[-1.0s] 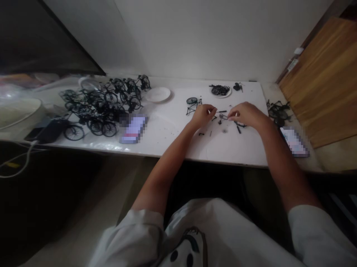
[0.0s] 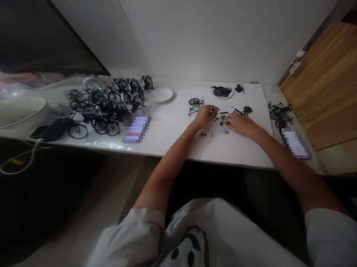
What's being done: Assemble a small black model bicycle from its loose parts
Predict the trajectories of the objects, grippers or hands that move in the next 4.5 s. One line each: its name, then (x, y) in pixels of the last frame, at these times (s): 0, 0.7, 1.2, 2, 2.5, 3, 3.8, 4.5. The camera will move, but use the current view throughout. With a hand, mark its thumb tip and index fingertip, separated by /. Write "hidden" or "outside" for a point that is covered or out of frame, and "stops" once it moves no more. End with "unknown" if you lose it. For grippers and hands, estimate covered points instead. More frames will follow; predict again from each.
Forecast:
small black crank and pedal piece: (216, 111) (218, 112) (219, 111) (219, 112) (219, 111) (208, 104) (205, 101) (210, 103)
left hand: (219, 109)/(218, 115) (219, 110)/(218, 116) (219, 112)/(219, 116) (218, 112)/(220, 117) (219, 112)/(221, 115) (210, 100)/(212, 104) (205, 95)/(207, 101) (208, 95)/(209, 100)
right hand: (227, 124)/(226, 126) (222, 109)/(221, 109) (223, 110)/(221, 110) (221, 110)/(221, 110) (221, 109)/(221, 109) (212, 120)/(211, 120) (206, 126)/(204, 127) (211, 120)/(211, 121)

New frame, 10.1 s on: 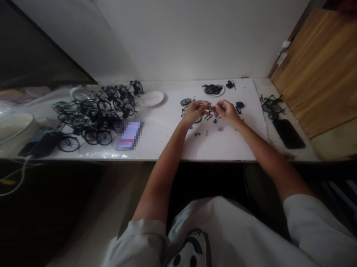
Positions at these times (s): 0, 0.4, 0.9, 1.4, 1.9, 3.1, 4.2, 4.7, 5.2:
left hand: (209, 101)/(211, 106) (209, 102)/(211, 106) (210, 102)/(211, 106) (210, 104)/(211, 107) (209, 102)/(210, 106) (213, 107)/(213, 111) (212, 108)/(212, 111) stops
right hand: (214, 105)/(216, 107) (213, 106)/(217, 107) (214, 105)/(215, 107) (215, 105)/(216, 108) (220, 103)/(225, 107) (220, 104)/(222, 104) (219, 104)/(219, 103) (218, 105)/(218, 104) (217, 106)/(217, 109)

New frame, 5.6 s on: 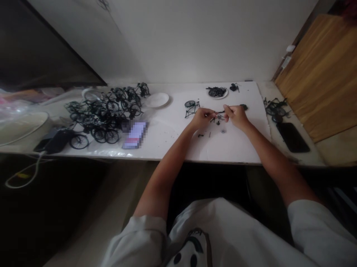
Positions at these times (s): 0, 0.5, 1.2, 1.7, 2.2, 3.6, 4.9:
left hand: (216, 114)/(216, 118) (215, 113)/(216, 117) (216, 113)/(216, 117) (214, 108)/(214, 110) (213, 106)/(213, 108) (215, 110)/(215, 112) (217, 111)/(215, 113)
right hand: (223, 105)/(224, 117) (220, 110)/(224, 112) (220, 108)/(224, 115) (222, 105)/(225, 111) (223, 107)/(225, 108) (223, 105)/(226, 113) (216, 115)/(218, 114)

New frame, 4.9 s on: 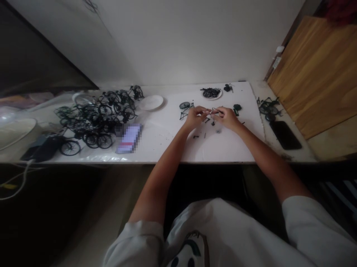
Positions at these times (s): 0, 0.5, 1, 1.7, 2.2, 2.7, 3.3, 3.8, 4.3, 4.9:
black model bicycle frame with rear wheel: (185, 109) (185, 109) (185, 109) (181, 107) (181, 107) (193, 92) (206, 100) stops
left hand: (211, 111)/(209, 114) (212, 113)/(212, 114) (194, 109)/(195, 105) (183, 115)/(184, 109) (186, 114)/(184, 112) (200, 103)/(199, 102) (206, 108)/(209, 106) (208, 110)/(211, 107) (206, 108)/(210, 105) (205, 107)/(209, 104)

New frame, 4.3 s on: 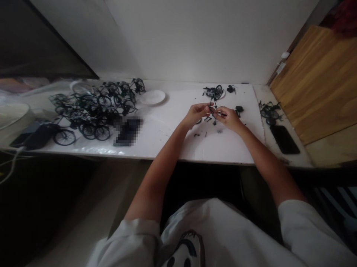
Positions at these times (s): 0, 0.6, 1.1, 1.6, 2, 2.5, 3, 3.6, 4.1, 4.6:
left hand: (209, 107)/(213, 105) (208, 107)/(213, 104) (208, 106)/(212, 103) (208, 106)/(212, 103) (208, 106)/(213, 103) (210, 109)/(213, 105) (213, 116)/(214, 107) (212, 115)/(212, 110) (213, 115)/(212, 111) (213, 116)/(212, 113)

